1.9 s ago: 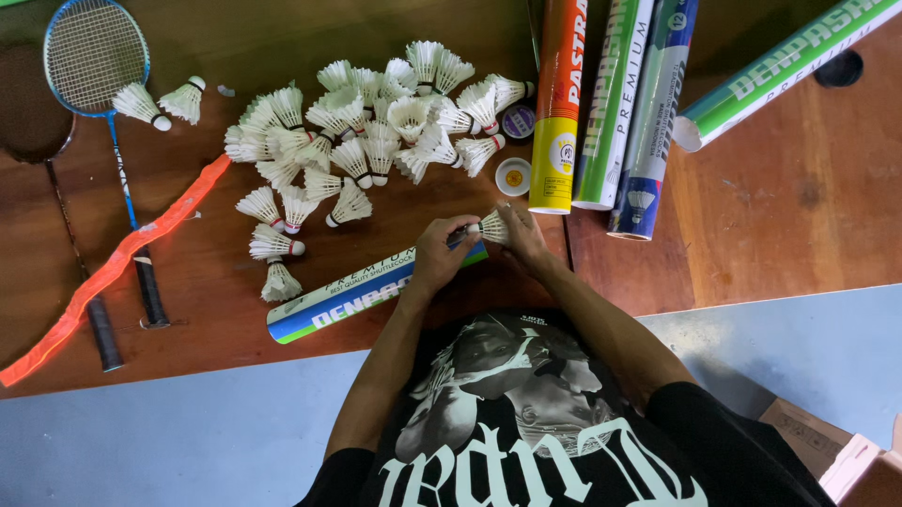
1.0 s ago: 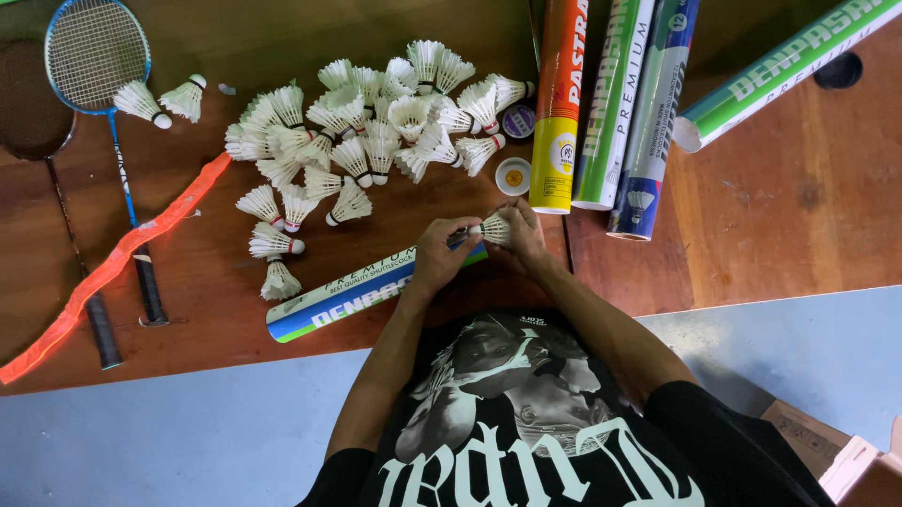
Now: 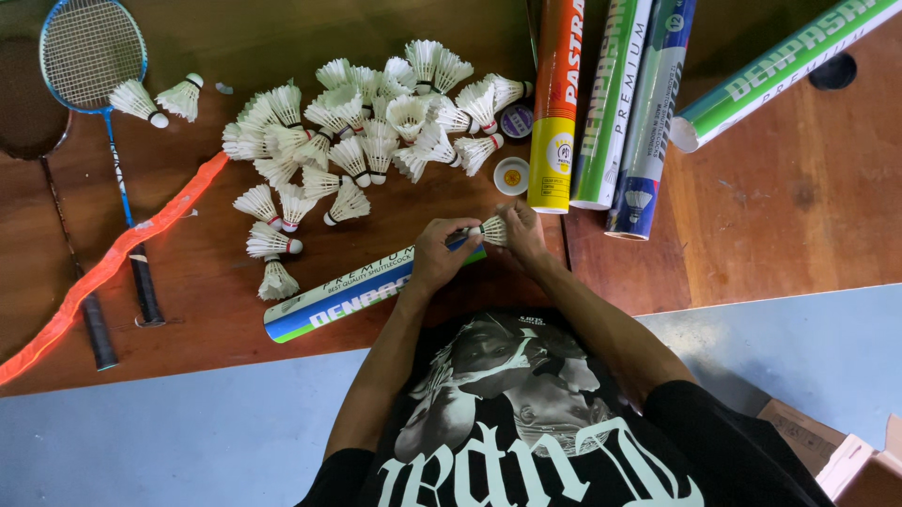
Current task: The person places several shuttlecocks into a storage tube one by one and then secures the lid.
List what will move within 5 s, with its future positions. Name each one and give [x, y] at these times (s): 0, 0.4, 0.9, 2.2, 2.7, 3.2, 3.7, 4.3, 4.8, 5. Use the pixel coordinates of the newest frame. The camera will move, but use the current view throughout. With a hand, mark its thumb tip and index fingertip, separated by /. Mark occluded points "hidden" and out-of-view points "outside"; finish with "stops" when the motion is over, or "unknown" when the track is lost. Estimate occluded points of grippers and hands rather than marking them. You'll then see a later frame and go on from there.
left hand: [482, 238]/[478, 223] [485, 244]/[481, 224] [485, 244]/[478, 226] [485, 245]/[471, 217] [479, 237]/[467, 220] [478, 229]/[465, 205] [477, 229]/[468, 212] stops
right hand: [497, 204]/[500, 216] [494, 211]/[498, 219] [495, 203]/[497, 218] [485, 205]/[485, 216] [504, 193]/[498, 208] [479, 213]/[482, 210] [484, 247]/[490, 209] [488, 224]/[488, 200] [493, 208]/[493, 210] [496, 201]/[490, 219]

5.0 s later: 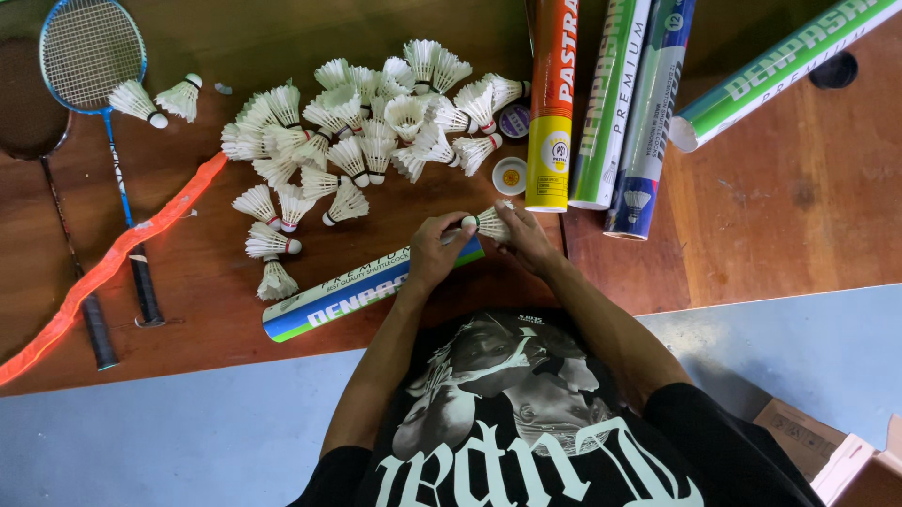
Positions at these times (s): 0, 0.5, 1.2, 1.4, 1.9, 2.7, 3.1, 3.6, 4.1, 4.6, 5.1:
blue, green and white shuttlecock tube: [371, 289] [371, 289] [373, 288] [375, 286] [398, 250] [448, 225] [435, 232] [382, 225] [368, 229] [336, 237] [349, 258]
white feather shuttlecock: [489, 223] [491, 226] [490, 237] [485, 240] [472, 246] hidden hidden hidden hidden hidden hidden
left hand: [475, 227]/[467, 214] [472, 224]/[469, 214] [488, 255]/[475, 210] [477, 266]/[477, 214] [490, 265]/[482, 215] [439, 268]/[435, 244] [414, 269]/[424, 277] [325, 257]/[342, 256] [292, 250]/[320, 264] [282, 270]/[305, 259] [277, 308]/[290, 300]
right hand: [494, 201]/[488, 218] [495, 202]/[492, 220] [484, 224]/[493, 230] [478, 219]/[476, 233] [488, 312]/[482, 218] [444, 273]/[450, 185] [414, 277]/[426, 197] [365, 260]/[374, 185] [340, 258]/[366, 191] [312, 267]/[331, 209] [273, 298]/[279, 243]

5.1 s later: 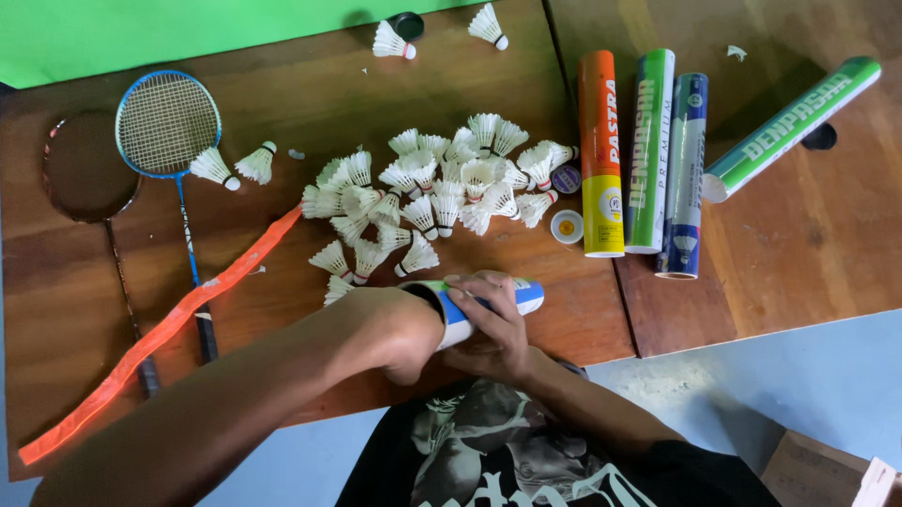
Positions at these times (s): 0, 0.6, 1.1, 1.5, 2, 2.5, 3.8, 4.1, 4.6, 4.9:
blue, green and white shuttlecock tube: [475, 306] [494, 277] [507, 267] [454, 272] [431, 298] [429, 311] [436, 323] stops
white feather shuttlecock: [500, 201] [500, 201] [500, 201] [500, 201] [500, 201] [524, 219] hidden hidden hidden hidden
left hand: [419, 355]/[420, 348] [468, 314]/[460, 313] [522, 206]/[529, 192] [488, 275]/[466, 208] [465, 296]/[455, 241] [464, 303]/[460, 252] [471, 318]/[478, 269] stops
right hand: [432, 343]/[453, 292] [457, 314]/[494, 236] [466, 233]/[508, 190] [498, 180]/[496, 195] [532, 206]/[515, 228] [528, 232]/[526, 233] [504, 251]/[518, 237] [496, 256]/[503, 232] stops

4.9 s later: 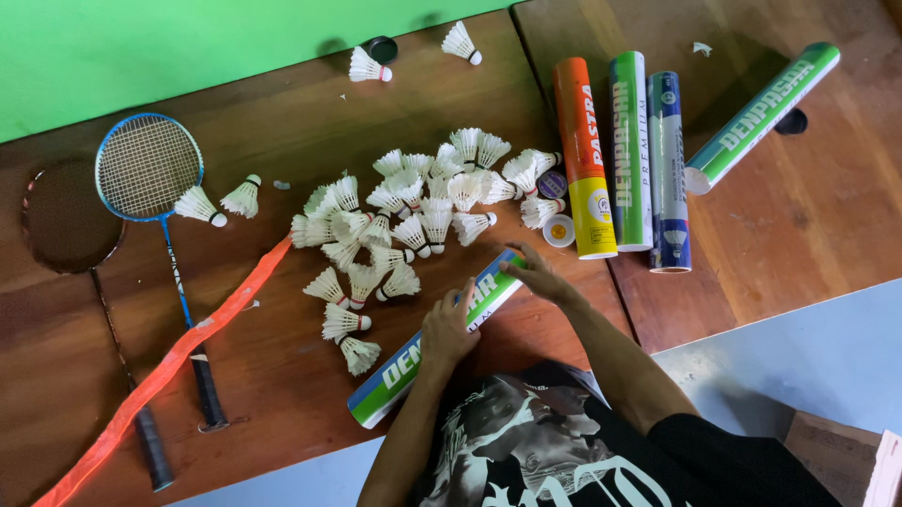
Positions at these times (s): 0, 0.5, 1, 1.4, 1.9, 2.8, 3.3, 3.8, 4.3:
white feather shuttlecock: [472, 227] [472, 227] [472, 227] [472, 227] [472, 227] [482, 251] [500, 251] [498, 256] [492, 258]
left hand: [472, 329]/[471, 279] [473, 331]/[471, 279] [472, 330]/[471, 279] [473, 330]/[471, 279] [473, 329]/[470, 278] [486, 284]/[470, 263] [484, 278]/[475, 254] [488, 278]/[476, 261] [481, 278]/[471, 262]
right hand: [493, 266]/[500, 244] [492, 266]/[493, 243] [493, 262]/[498, 241] [496, 263]/[492, 239] [484, 255]/[498, 225] [474, 275]/[488, 259] [482, 257]/[493, 266] [481, 271]/[502, 233] [501, 252]/[515, 227]

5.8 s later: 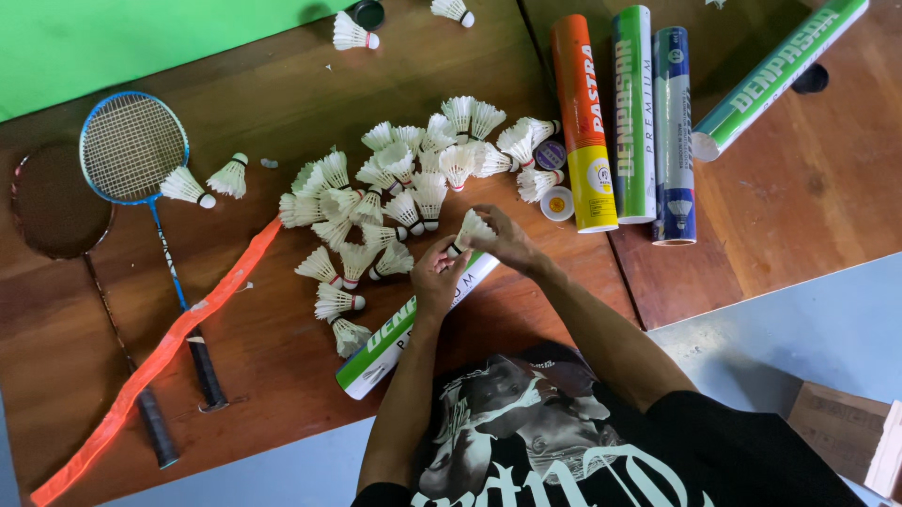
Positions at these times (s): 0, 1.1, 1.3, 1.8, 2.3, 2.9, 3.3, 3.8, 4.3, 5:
right hand: [469, 221]/[472, 209] [465, 232]/[468, 216] [474, 222]/[467, 216] [461, 238]/[469, 222] [466, 221]/[468, 215] [473, 224]/[468, 223] [460, 240]/[475, 216] [486, 220]/[478, 224] [468, 235]/[470, 222] [465, 245]/[466, 227]

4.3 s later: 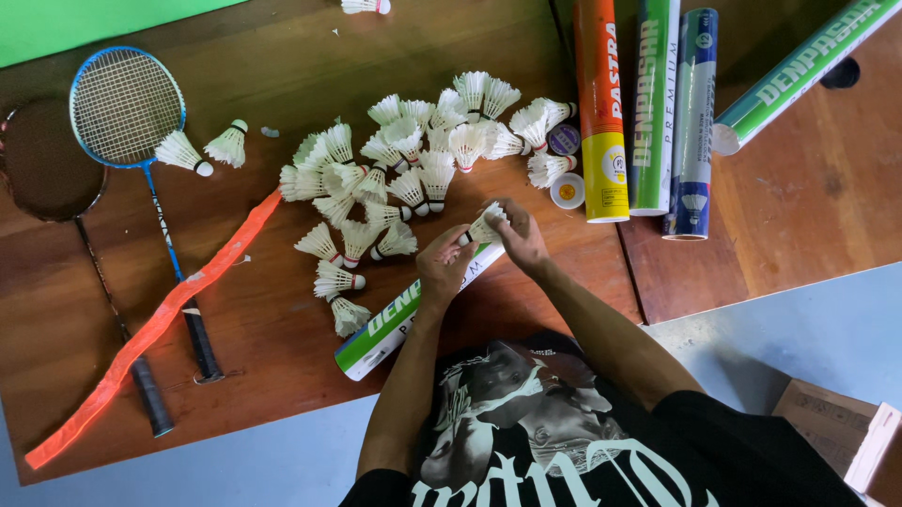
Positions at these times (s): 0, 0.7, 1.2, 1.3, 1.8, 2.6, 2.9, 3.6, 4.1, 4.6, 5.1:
right hand: [477, 220]/[480, 206] [474, 230]/[476, 211] [486, 212]/[478, 199] [470, 237]/[477, 198] [505, 189]/[480, 192] [487, 203]/[478, 203] [468, 225]/[476, 201] [469, 224]/[472, 203] [470, 228]/[475, 199] [481, 208]/[472, 201] [466, 224]/[472, 207]

